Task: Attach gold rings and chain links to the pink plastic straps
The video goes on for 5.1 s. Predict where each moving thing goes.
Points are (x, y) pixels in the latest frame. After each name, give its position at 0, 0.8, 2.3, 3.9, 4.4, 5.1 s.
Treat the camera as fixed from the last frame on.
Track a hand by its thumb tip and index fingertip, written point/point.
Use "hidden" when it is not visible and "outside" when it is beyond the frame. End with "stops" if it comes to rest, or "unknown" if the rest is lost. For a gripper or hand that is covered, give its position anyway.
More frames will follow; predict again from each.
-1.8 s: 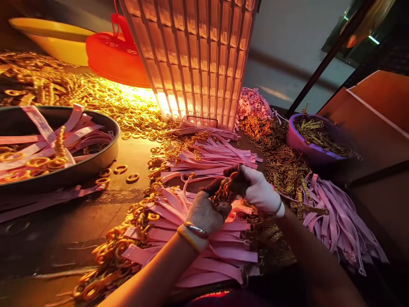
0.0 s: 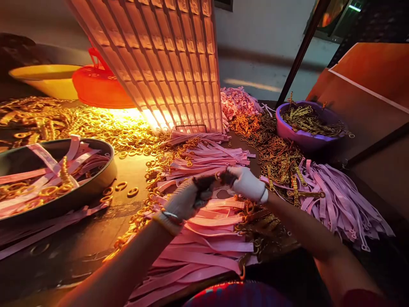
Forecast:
gold chain link piece: (220, 177) (237, 172) (232, 189) (250, 202) hidden hidden
pink plastic strap: (201, 182) (201, 182) (206, 189) (202, 201) (202, 201) hidden
left hand: (216, 182)/(212, 187) (174, 163)/(170, 162) (224, 185)/(220, 189) unknown
right hand: (220, 176)/(222, 183) (240, 172)/(238, 175) (244, 202)/(237, 199) (254, 200)/(257, 201) unknown

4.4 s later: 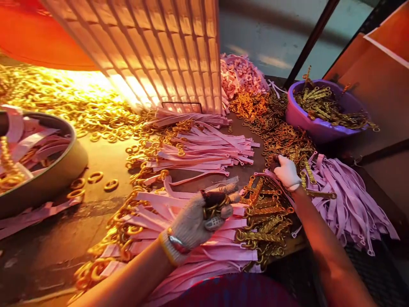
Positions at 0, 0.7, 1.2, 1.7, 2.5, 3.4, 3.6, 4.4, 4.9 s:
handful of gold rings: (216, 207) (209, 209) (208, 213) (209, 206) hidden hidden hidden hidden hidden
gold chain link piece: hidden (227, 207) (224, 206) (223, 203) (232, 199) (227, 191) (227, 199) (222, 199) (218, 199)
pink plastic strap: (197, 177) (197, 177) (197, 177) (197, 177) (197, 177) (197, 177) (197, 177) (212, 169) (177, 189)
left hand: (225, 193)/(235, 183) (218, 192)/(218, 185) (220, 202)/(219, 193) (221, 206)/(221, 186) (226, 209)/(230, 196) (221, 209)/(219, 221) (221, 204)/(216, 221) (212, 176)/(219, 171) (211, 207)/(206, 218)

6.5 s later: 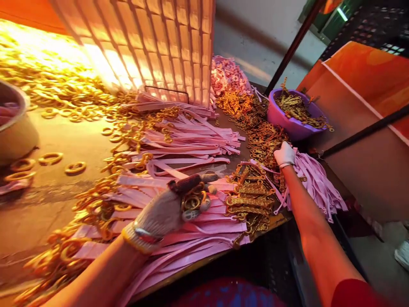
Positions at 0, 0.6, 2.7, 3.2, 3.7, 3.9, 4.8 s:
gold chain link piece: hidden (284, 169) (242, 210) (241, 193) (237, 172) (235, 164) (218, 172)
right hand: (279, 151)/(280, 149) (289, 158)/(282, 153) (252, 221)/(239, 214) (230, 208)/(222, 188) (219, 198)/(206, 180) (225, 176)/(225, 157) (223, 190)/(218, 185)

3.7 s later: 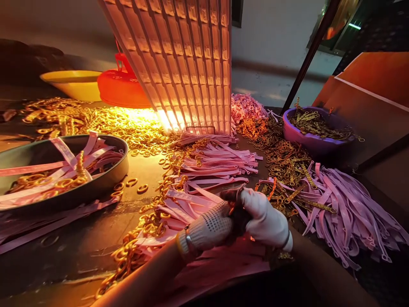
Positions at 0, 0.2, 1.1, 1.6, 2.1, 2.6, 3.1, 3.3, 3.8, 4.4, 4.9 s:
gold chain link piece: (250, 189) (248, 182) (237, 190) (249, 179) (239, 187) (242, 188) (235, 193) (236, 195) (254, 203) hidden hidden
gold chain link piece: hidden hidden hidden hidden hidden hidden hidden hidden hidden (244, 187) (228, 183)
pink plastic strap: (219, 182) (219, 182) (219, 182) (229, 179) (226, 184) (206, 188) (205, 190) (205, 188) (207, 190) (196, 184) hidden
left hand: (243, 218)/(240, 220) (236, 202)/(238, 198) (235, 193)/(228, 202) (229, 185)/(230, 185) (231, 183)/(226, 190) (245, 198)/(241, 203) (243, 195)/(235, 202) (243, 199)/(238, 205) (243, 203)/(234, 210) (228, 182)/(233, 183) (227, 181)/(227, 194)
right hand: (234, 213)/(223, 196) (239, 192)/(240, 175) (241, 207)/(237, 202) (252, 187)/(247, 183) (247, 197)/(240, 194) (252, 199)/(245, 195) (243, 205)/(237, 200) (244, 205)/(240, 201) (258, 181)/(261, 168) (242, 189)/(241, 189) (224, 197)/(220, 188)

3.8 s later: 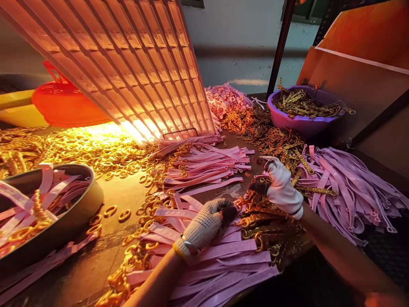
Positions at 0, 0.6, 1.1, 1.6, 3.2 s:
gold chain link piece: hidden (238, 190) (217, 191) (224, 192) hidden
pink plastic strap: (195, 203) (180, 201) hidden hidden hidden
left hand: (239, 208)/(230, 217) (217, 190)/(224, 188) (216, 189)/(219, 201) stops
right hand: (250, 181)/(252, 166) (236, 192)/(235, 192) (216, 208)/(209, 198) (216, 191)/(219, 179) unknown

